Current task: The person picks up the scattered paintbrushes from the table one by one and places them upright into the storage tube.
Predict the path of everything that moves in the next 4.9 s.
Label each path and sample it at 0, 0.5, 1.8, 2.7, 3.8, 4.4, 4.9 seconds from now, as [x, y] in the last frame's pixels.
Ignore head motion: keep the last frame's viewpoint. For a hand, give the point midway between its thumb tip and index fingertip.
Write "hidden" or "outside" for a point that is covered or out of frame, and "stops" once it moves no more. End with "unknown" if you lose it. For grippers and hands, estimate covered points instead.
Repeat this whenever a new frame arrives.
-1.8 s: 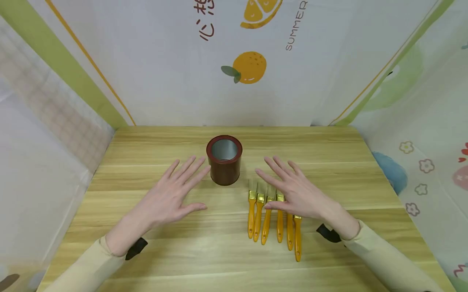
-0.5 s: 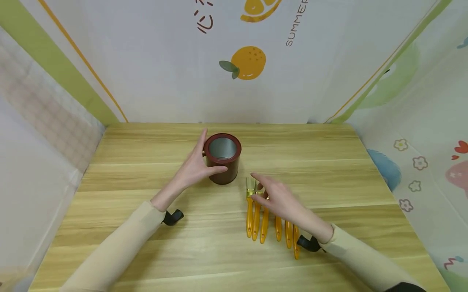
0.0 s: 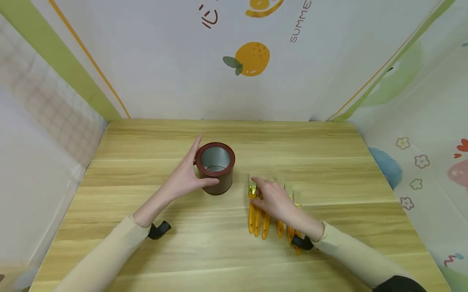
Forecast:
dark red metal storage tube: [216, 168] [208, 181] [208, 201] stops
yellow-handled paintbrush: [252, 203] [250, 202] [248, 150] [205, 183] [202, 196] stops
left hand: [206, 158] [197, 173] [198, 198] [195, 197] stops
right hand: [247, 191] [245, 192] [243, 151] [199, 180] [245, 166] [258, 191] [257, 193]

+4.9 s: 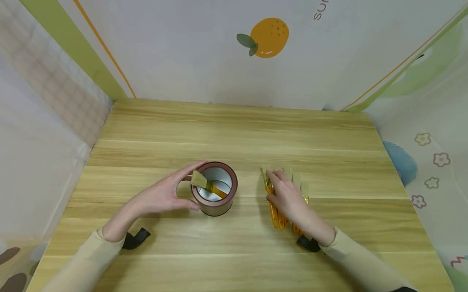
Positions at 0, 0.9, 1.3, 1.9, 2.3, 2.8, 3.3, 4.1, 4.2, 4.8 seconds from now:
yellow-handled paintbrush: [270, 197] [268, 181] [266, 156] [229, 155] [216, 164] [213, 179] stops
yellow-handled paintbrush: [279, 205] [279, 205] [279, 205] [279, 205] [279, 205] [279, 205] [279, 205] [279, 205] [281, 196] [276, 196]
right hand: [264, 184] [262, 169] [263, 149] [225, 151] [213, 161] [211, 161] [250, 151] [276, 186] stops

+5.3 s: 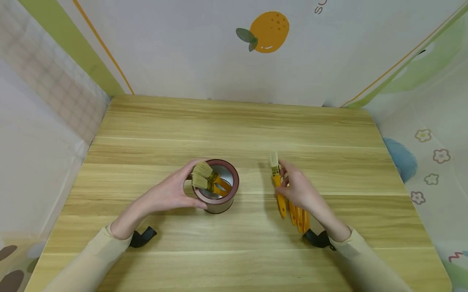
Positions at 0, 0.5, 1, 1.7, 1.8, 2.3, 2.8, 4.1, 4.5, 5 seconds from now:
dark red metal storage tube: [216, 186] [217, 186] [216, 187] [216, 186] [216, 186] [218, 186] [221, 185] [231, 186] [233, 187] [235, 187]
yellow-handled paintbrush: [278, 184] [273, 148] [234, 146] [234, 177] stops
yellow-handled paintbrush: [291, 200] [291, 200] [291, 200] [291, 200] [291, 200] [291, 200] [291, 195] [276, 147] [251, 153] [241, 170]
left hand: [205, 183] [205, 183] [206, 183] [206, 183] [206, 183] [207, 182] [210, 182] [222, 183] [224, 183] [226, 184]
right hand: [274, 175] [270, 143] [233, 145] [225, 160] [233, 159] [277, 172] [286, 184] [272, 142] [246, 153] [236, 165]

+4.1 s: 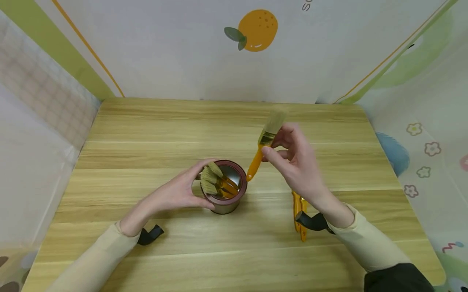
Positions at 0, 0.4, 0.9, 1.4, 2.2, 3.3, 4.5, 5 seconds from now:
yellow-handled paintbrush: [264, 146] [241, 153] [232, 170] [232, 174] stops
yellow-handled paintbrush: [297, 203] [297, 203] [297, 203] [297, 203] [297, 200] [288, 190] [242, 173] [239, 184]
right hand: [263, 141] [237, 153] [228, 166] [247, 158] [290, 185] [285, 182] [241, 174] [245, 171]

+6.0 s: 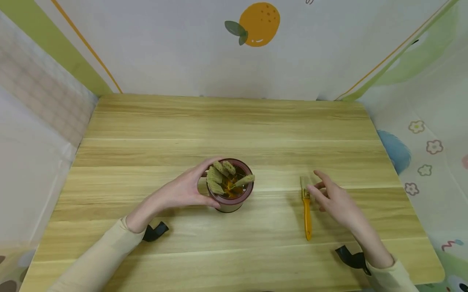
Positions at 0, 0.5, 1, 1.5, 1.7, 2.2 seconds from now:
yellow-handled paintbrush: [306, 207] [307, 207] [303, 207] [307, 170] [298, 166] [254, 172]
right hand: [307, 178] [304, 198] [300, 197] [305, 167] [296, 163] [256, 164]

